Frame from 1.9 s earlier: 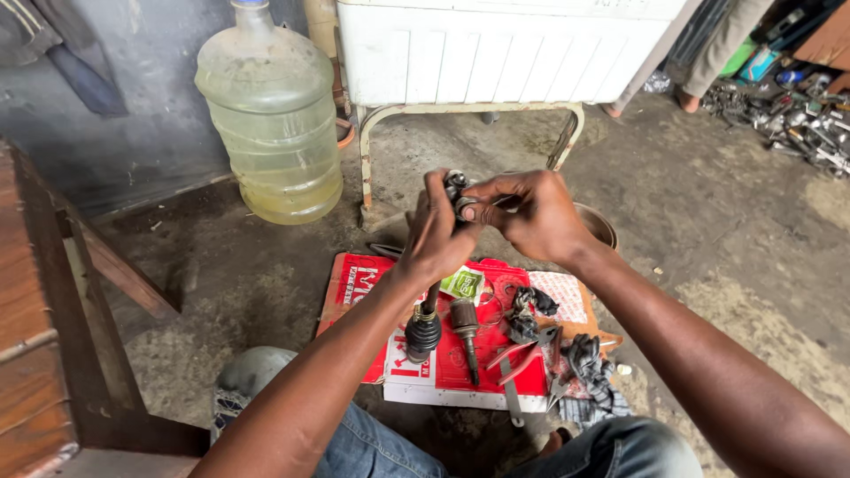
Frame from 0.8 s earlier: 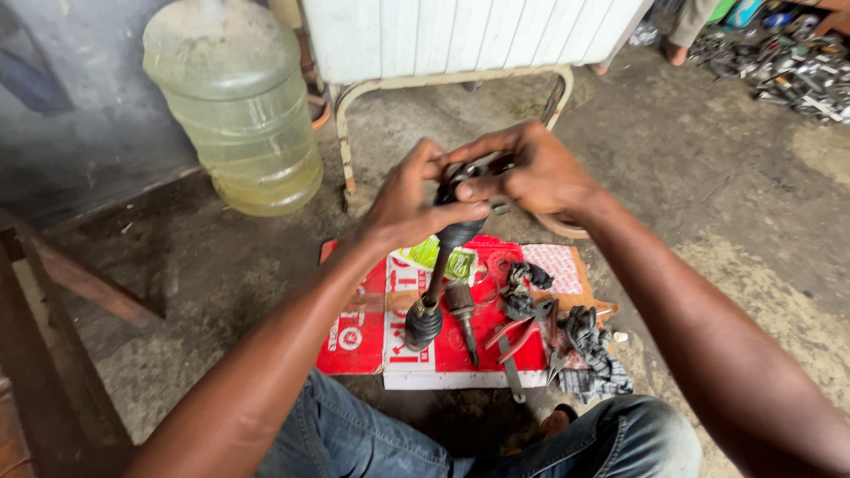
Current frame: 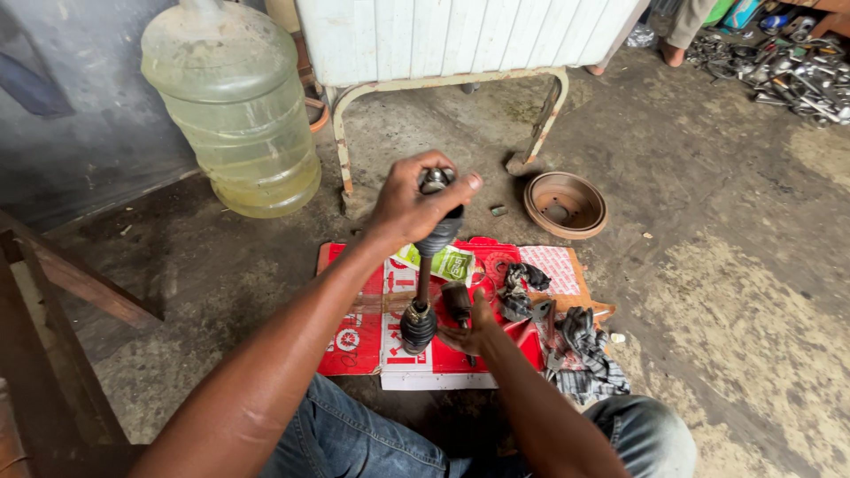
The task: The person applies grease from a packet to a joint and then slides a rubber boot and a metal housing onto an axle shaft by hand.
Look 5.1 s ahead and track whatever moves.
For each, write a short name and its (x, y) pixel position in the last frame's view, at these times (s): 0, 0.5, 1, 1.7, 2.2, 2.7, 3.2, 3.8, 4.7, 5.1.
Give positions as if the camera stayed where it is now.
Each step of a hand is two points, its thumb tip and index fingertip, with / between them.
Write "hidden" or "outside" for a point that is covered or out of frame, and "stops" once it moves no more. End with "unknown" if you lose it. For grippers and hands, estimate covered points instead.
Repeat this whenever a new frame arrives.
axle shaft with black rubber boots: (425, 270) (421, 267) (423, 271) (424, 280) (425, 281) (422, 283) (420, 289) (429, 282) (431, 293) (432, 295)
metal joint housing with splined stub: (458, 305) (452, 297) (493, 229) (502, 138) (503, 137) (501, 130) (502, 134) (497, 130) (444, 114) (441, 123)
left hand: (474, 183)/(459, 189) (472, 187)/(452, 192) (478, 205)/(460, 182) (470, 243)/(451, 159) (471, 235)/(462, 169) (470, 219)/(451, 162) (475, 213)/(441, 154) (489, 228)/(463, 162) (503, 226)/(462, 156) (505, 230)/(449, 148)
right hand: (482, 288)/(461, 321) (467, 302)/(452, 288) (521, 207)/(496, 213) (535, 101)/(507, 115) (539, 98)/(511, 114) (533, 91)/(504, 110) (532, 93)/(504, 110) (512, 92)/(503, 104) (455, 121)/(492, 97) (450, 131)/(490, 105)

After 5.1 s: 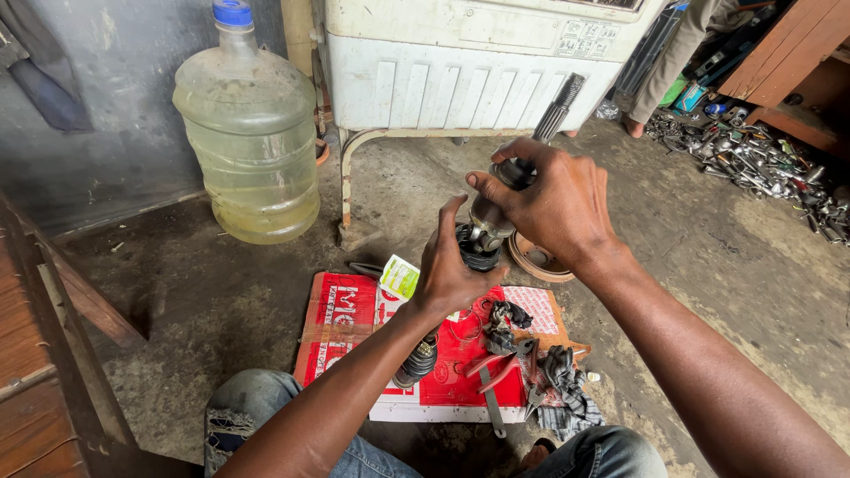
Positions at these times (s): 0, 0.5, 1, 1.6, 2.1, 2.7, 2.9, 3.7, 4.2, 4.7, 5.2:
axle shaft with black rubber boots: (437, 323) (441, 324) (446, 315) (442, 323) (439, 319) (445, 319) (455, 310) (460, 310) (459, 310) (455, 315) (451, 318)
metal joint housing with splined stub: (511, 182) (510, 180) (514, 191) (514, 199) (514, 197) (519, 201) (527, 211) (527, 207) (509, 213) (504, 216) (500, 216)
left hand: (504, 267)/(459, 195) (515, 257)/(473, 186) (513, 273)/(498, 235) (530, 265)/(507, 224) (518, 263)/(482, 197) (512, 268)/(470, 200) (502, 288)/(513, 256) (518, 283)/(518, 255) (503, 279)/(504, 259) (510, 277)/(503, 259) (508, 266)/(495, 250)
right hand: (471, 182)/(501, 164) (476, 199)/(500, 170) (476, 209)/(495, 176) (489, 213)/(503, 180) (481, 210)/(494, 182) (532, 179)/(560, 149) (539, 187)/(549, 151) (498, 176)/(521, 169) (490, 186)/(524, 173) (484, 194)/(515, 181) (485, 192)/(516, 178)

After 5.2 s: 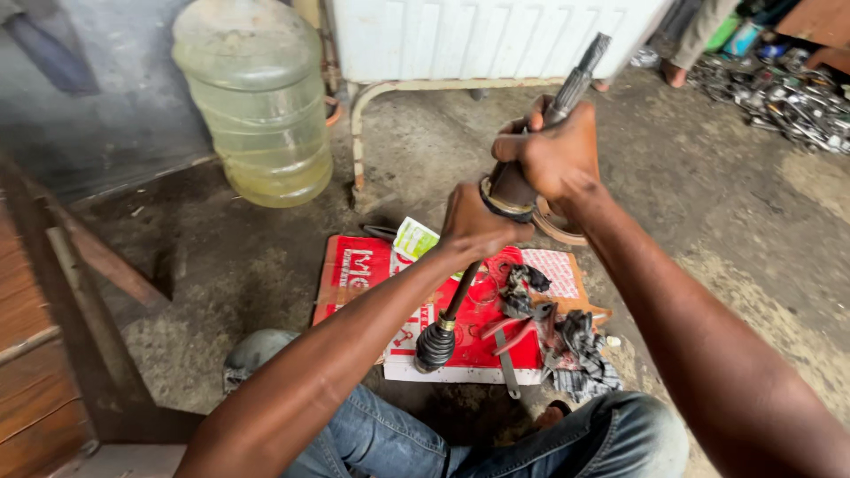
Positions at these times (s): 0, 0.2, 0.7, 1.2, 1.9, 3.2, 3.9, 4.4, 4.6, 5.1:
left hand: (527, 228)/(514, 211) (537, 229)/(517, 199) (516, 240)/(526, 217) (526, 250)/(536, 216) (537, 232)/(530, 203) (517, 239)/(515, 218) (539, 224)/(500, 190) (520, 242)/(522, 213) (521, 239)/(519, 212) (534, 228)/(524, 205)
right hand: (503, 146)/(538, 129) (507, 145)/(548, 127) (508, 147)/(533, 120) (511, 166)/(530, 144) (502, 165)/(520, 151) (497, 148)/(536, 141) (493, 164)/(533, 149) (500, 161)/(537, 139) (495, 165)/(533, 148) (497, 164)/(533, 154)

